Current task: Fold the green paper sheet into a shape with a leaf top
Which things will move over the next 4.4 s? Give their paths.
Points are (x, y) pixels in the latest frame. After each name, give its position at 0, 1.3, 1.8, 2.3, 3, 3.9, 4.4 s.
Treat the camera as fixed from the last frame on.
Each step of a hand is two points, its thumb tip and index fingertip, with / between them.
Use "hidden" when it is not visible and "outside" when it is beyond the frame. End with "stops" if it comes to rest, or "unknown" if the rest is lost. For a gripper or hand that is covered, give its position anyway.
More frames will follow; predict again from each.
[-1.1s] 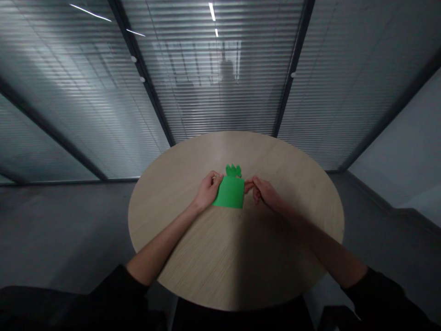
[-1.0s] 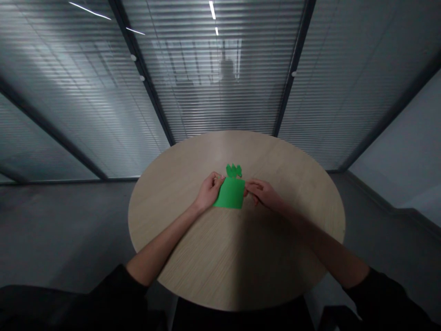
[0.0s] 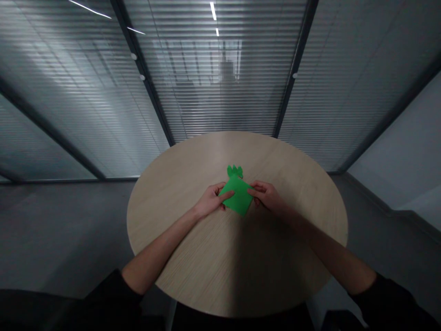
left hand: (237, 192)/(235, 193) (232, 187)/(234, 191) (235, 187)/(229, 180) (241, 195)/(237, 194) (235, 189)/(232, 191) (238, 190)/(233, 189) (239, 191)/(236, 193)
right hand: (247, 191)/(248, 191) (248, 190)/(241, 195) (242, 198)/(240, 193) (240, 202)/(238, 193) (242, 195)/(245, 195) (242, 195)/(247, 196) (243, 196)/(244, 188)

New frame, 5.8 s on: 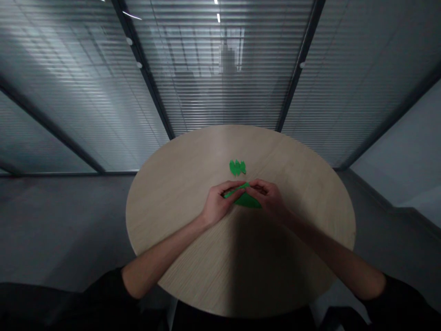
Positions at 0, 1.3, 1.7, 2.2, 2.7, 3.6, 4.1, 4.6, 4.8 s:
left hand: (244, 191)/(246, 185) (244, 191)/(247, 185) (244, 190)/(248, 184) (244, 191)/(248, 185) (244, 192)/(249, 187) (245, 189)/(242, 190) (253, 197)/(248, 197) (245, 190)/(242, 183) (241, 189)/(238, 179)
right hand: (245, 189)/(246, 192) (245, 188)/(246, 190) (245, 188)/(247, 190) (245, 187)/(247, 191) (246, 187)/(247, 190) (249, 186)/(251, 190) (250, 184)/(253, 190) (252, 182)/(256, 189) (250, 185)/(254, 191)

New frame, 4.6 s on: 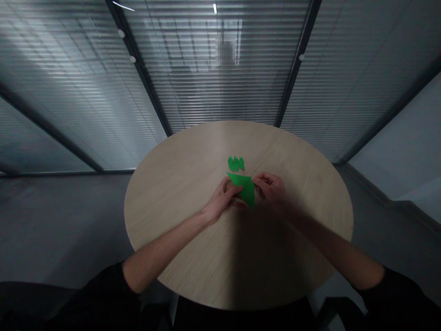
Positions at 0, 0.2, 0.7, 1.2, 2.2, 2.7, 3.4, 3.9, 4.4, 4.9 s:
green paper sheet: (244, 188) (246, 193) (246, 204) (247, 205) (244, 203) (244, 199) (245, 198) (245, 198) (242, 192) (235, 186)
left hand: (244, 186)/(241, 179) (240, 185)/(236, 175) (241, 219)/(243, 219) (246, 213)/(244, 221) (246, 196)/(243, 197) (245, 190)/(240, 195) (244, 189)/(245, 183) (244, 187)/(245, 182) (239, 183)/(240, 178) (234, 177)/(235, 173)
right hand: (251, 178)/(255, 184) (249, 181)/(253, 186) (246, 193)/(250, 195) (244, 194)/(249, 196) (244, 192)/(248, 194) (244, 189)/(246, 192) (245, 188)/(250, 192) (245, 187)/(250, 192) (245, 186)/(247, 184) (242, 192)/(243, 195)

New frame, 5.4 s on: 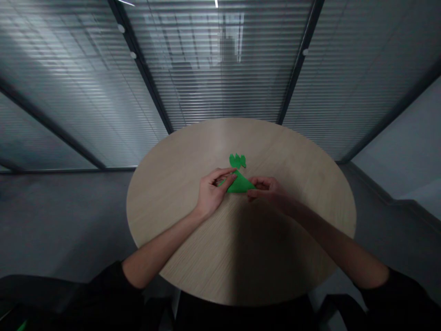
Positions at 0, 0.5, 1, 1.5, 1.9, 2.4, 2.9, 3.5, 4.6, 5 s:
green paper sheet: (238, 184) (248, 196) (250, 194) (250, 195) (251, 189) (251, 189) (249, 193) (246, 195) stops
left hand: (236, 176)/(237, 171) (245, 186)/(248, 182) (247, 188)/(248, 181) (247, 188)/(249, 184) (245, 186)/(244, 181) (243, 185)/(242, 184) (240, 187)/(241, 190) (254, 211)/(254, 204) (248, 222)/(244, 202) (237, 194)/(236, 192)
right hand: (246, 194)/(248, 193) (247, 183)/(246, 187) (250, 180)/(251, 186) (250, 182)/(251, 187) (255, 177)/(256, 183) (255, 177)/(256, 183) (252, 183)/(253, 188) (249, 188)/(252, 192) stops

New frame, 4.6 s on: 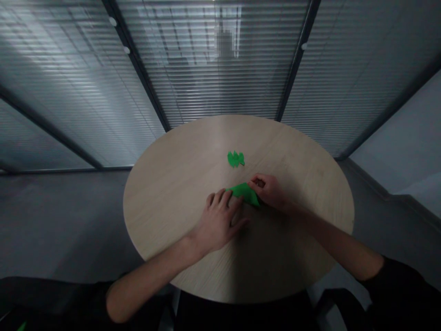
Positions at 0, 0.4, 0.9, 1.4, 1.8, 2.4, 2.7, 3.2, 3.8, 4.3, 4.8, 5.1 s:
left hand: (246, 219)/(242, 199) (235, 191)/(234, 190) (235, 190)/(233, 194) (234, 189)/(232, 186) (234, 188)/(231, 186) (231, 186)/(230, 184) (232, 186)/(230, 183) (231, 185)/(230, 187) (232, 184)/(232, 186) (233, 187)/(233, 192) (230, 184)/(225, 194) (227, 187)/(228, 188)

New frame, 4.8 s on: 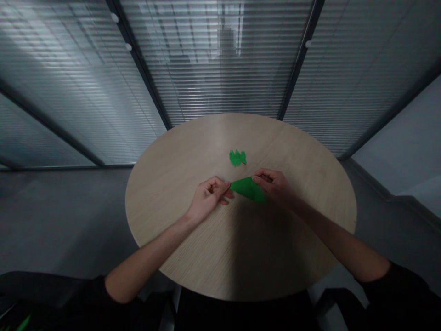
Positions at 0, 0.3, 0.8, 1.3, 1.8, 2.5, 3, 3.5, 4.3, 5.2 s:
green paper sheet: (247, 188) (246, 192) (245, 193) (244, 194) (244, 195) (244, 195) (244, 196) stops
left hand: (232, 182)/(226, 192) (228, 185)/(230, 186) (252, 215)/(253, 207) (253, 220)/(255, 213) (253, 225)/(256, 218) (252, 227)/(259, 217) (248, 232)/(257, 218) (250, 229)/(252, 213) (255, 236)/(257, 221) (248, 236)/(254, 219)
right hand: (252, 178)/(253, 182) (249, 182)/(249, 186) (249, 186)/(250, 190) (251, 188)/(252, 191) stops

